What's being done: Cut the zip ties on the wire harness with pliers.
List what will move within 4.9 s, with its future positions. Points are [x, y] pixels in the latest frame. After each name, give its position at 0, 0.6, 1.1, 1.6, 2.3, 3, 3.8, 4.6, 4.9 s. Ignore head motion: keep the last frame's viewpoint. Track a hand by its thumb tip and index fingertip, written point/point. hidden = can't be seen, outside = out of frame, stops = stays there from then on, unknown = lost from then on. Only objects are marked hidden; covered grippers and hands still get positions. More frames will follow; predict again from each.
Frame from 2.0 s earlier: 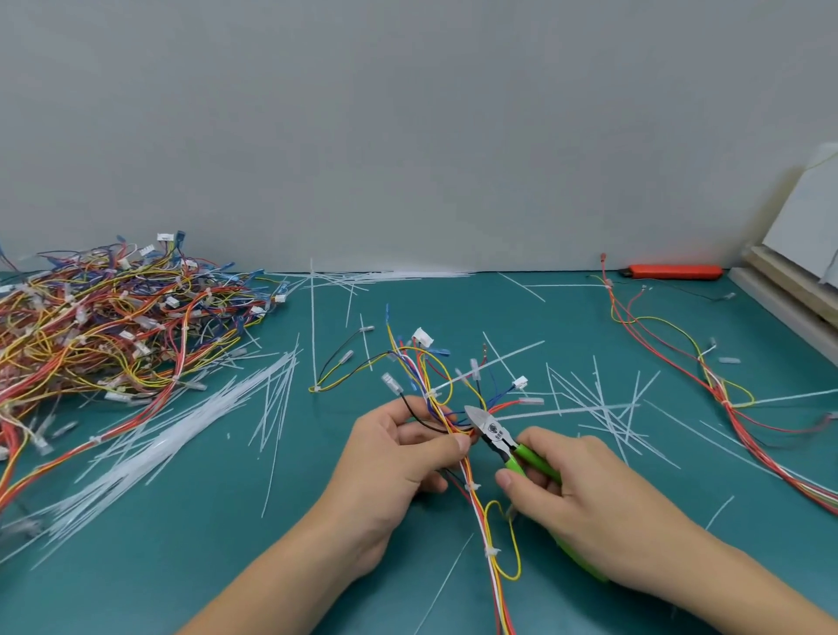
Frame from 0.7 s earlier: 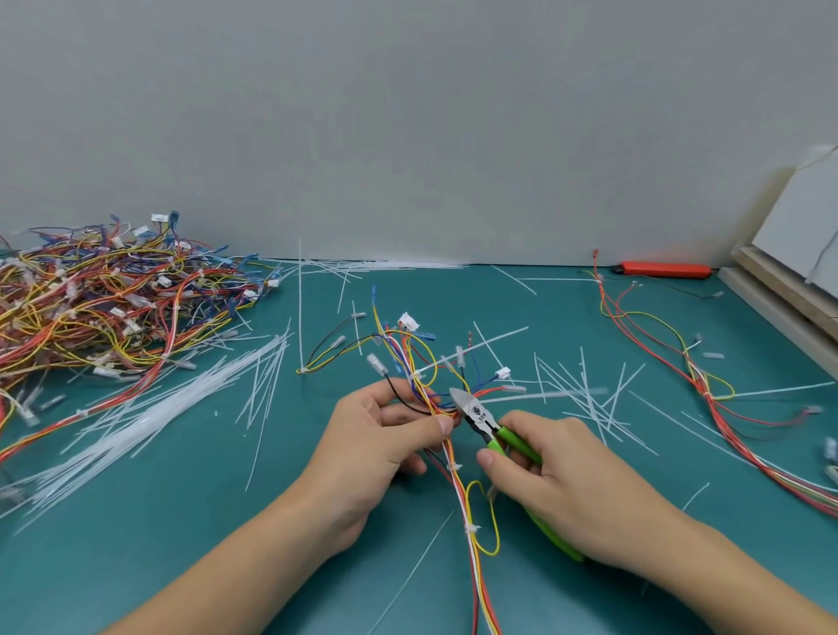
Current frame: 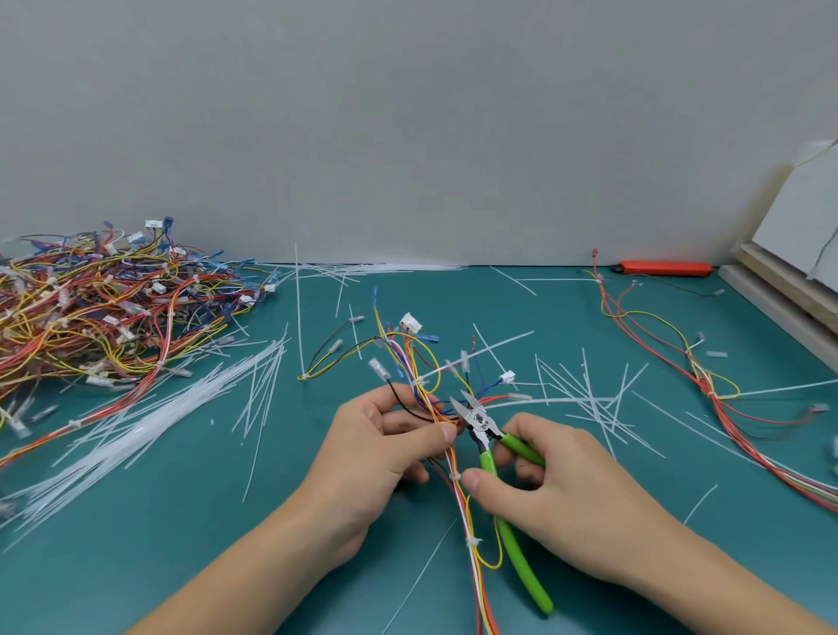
right hand: [470, 480]/[506, 468] [479, 459]/[518, 477] [475, 477]/[503, 471] [475, 473]/[503, 470] [480, 459]/[517, 476] [474, 475]/[507, 472] [474, 467]/[507, 473] [479, 459]/[513, 478] [480, 455]/[512, 473]

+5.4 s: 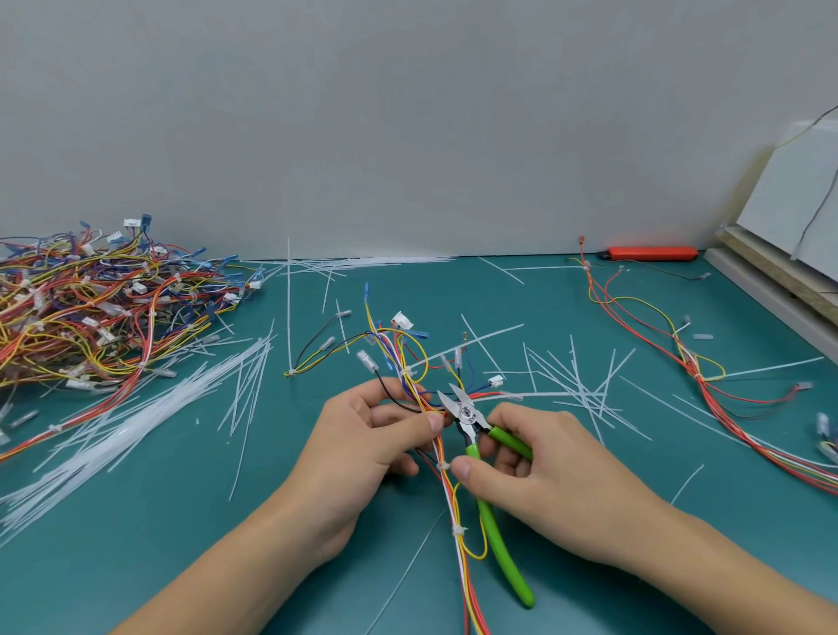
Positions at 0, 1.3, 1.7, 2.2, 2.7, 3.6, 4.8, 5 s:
green-handled cutting pliers: [482, 456] [488, 449] [489, 448] [494, 443] [495, 445] [485, 440] stops
left hand: [442, 421]/[436, 402] [441, 420]/[433, 403] [440, 422]/[432, 404] [440, 420]/[428, 404] [442, 422]/[435, 408] [432, 414]/[422, 401] [435, 417]/[417, 397] [438, 416]/[418, 394]
right hand: [459, 466]/[489, 463] [466, 477]/[490, 439] [468, 470]/[495, 459] [481, 460]/[490, 446] [479, 482]/[508, 437] [474, 466]/[510, 465] [464, 465]/[496, 453] [472, 458]/[498, 455]

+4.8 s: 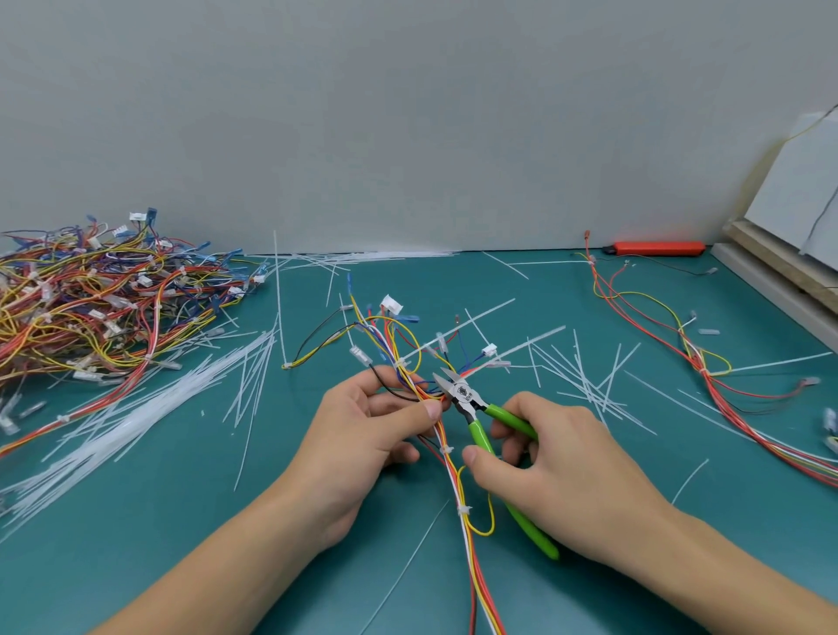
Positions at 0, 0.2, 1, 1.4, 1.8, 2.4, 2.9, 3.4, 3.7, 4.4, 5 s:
right hand: [468, 456]/[499, 446] [475, 449]/[501, 448] [463, 463]/[496, 448] [463, 461]/[496, 447] [467, 444]/[503, 456] [471, 456]/[504, 447] [469, 449]/[503, 454] [472, 461]/[503, 449] [472, 461]/[499, 447] [473, 451]/[512, 463] [471, 460]/[498, 447]

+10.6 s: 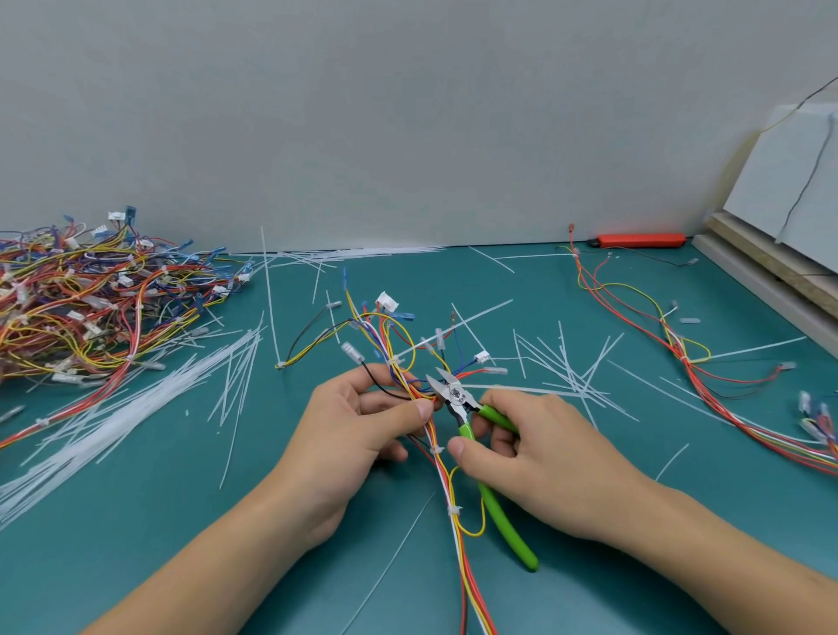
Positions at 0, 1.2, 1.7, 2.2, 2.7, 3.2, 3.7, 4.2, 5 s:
right hand: [458, 446]/[483, 441] [456, 448]/[485, 446] [458, 438]/[492, 451] [459, 436]/[489, 446] [450, 463]/[491, 447] [459, 435]/[500, 448] [454, 453]/[485, 447] [456, 452]/[487, 447] [455, 437]/[490, 442]

